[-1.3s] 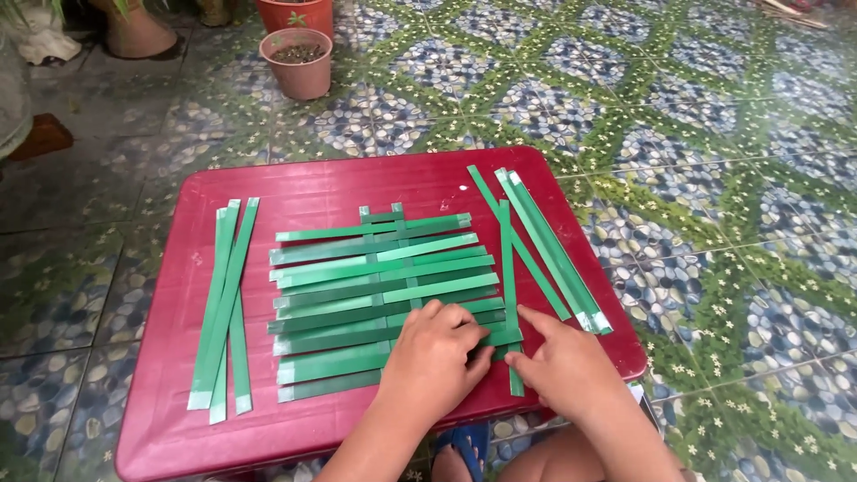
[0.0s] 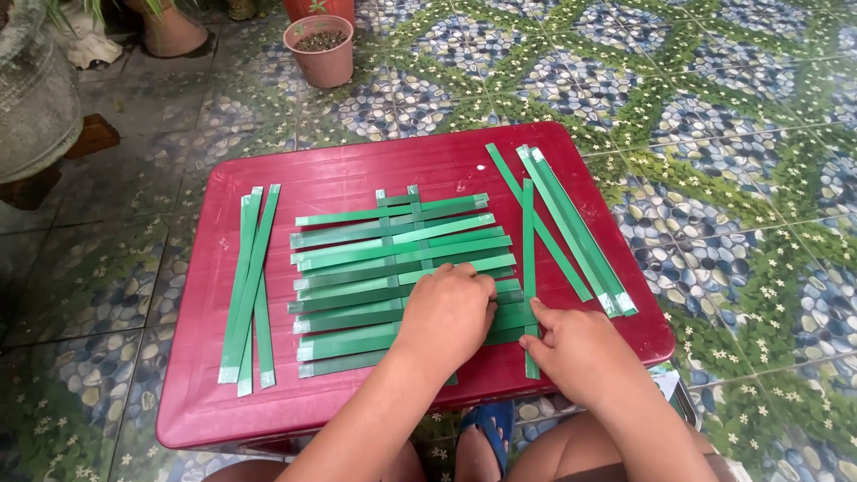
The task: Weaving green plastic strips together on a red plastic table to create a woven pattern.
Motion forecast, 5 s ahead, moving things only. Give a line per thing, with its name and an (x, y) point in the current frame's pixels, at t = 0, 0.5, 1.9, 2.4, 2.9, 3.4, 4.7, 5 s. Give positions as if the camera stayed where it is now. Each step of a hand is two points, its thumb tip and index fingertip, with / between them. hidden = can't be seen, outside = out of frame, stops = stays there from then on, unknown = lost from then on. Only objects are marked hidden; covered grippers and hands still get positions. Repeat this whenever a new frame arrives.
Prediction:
left hand: (483, 301)/(480, 306) (468, 296)/(460, 304) (474, 305)/(466, 301) (484, 300)/(477, 294) (483, 300)/(476, 305) (465, 284)/(463, 287) (478, 274)/(474, 271) (454, 264)/(473, 266)

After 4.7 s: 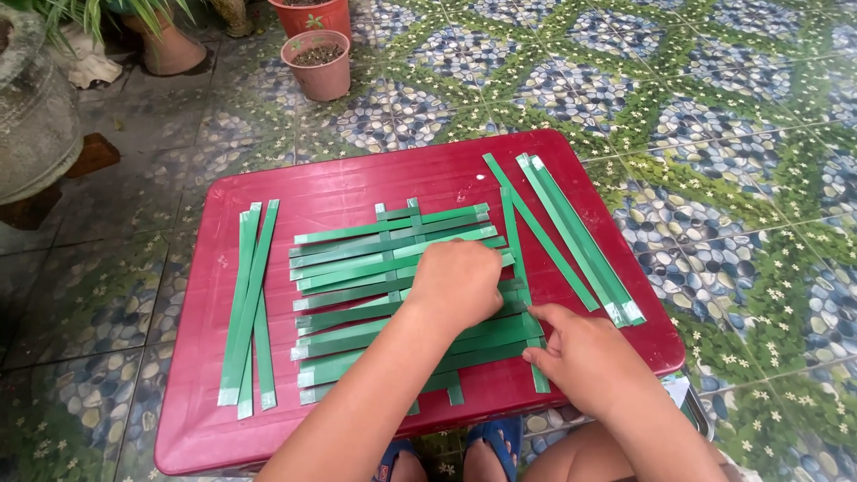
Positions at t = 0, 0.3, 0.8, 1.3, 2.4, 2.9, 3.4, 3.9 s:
left hand: (481, 286)/(477, 283) (456, 276)/(475, 277) (472, 286)/(491, 287) (467, 264)/(480, 268) (468, 271)/(457, 272) (466, 264)/(464, 262) (473, 269)/(464, 269) (468, 270)/(459, 271)

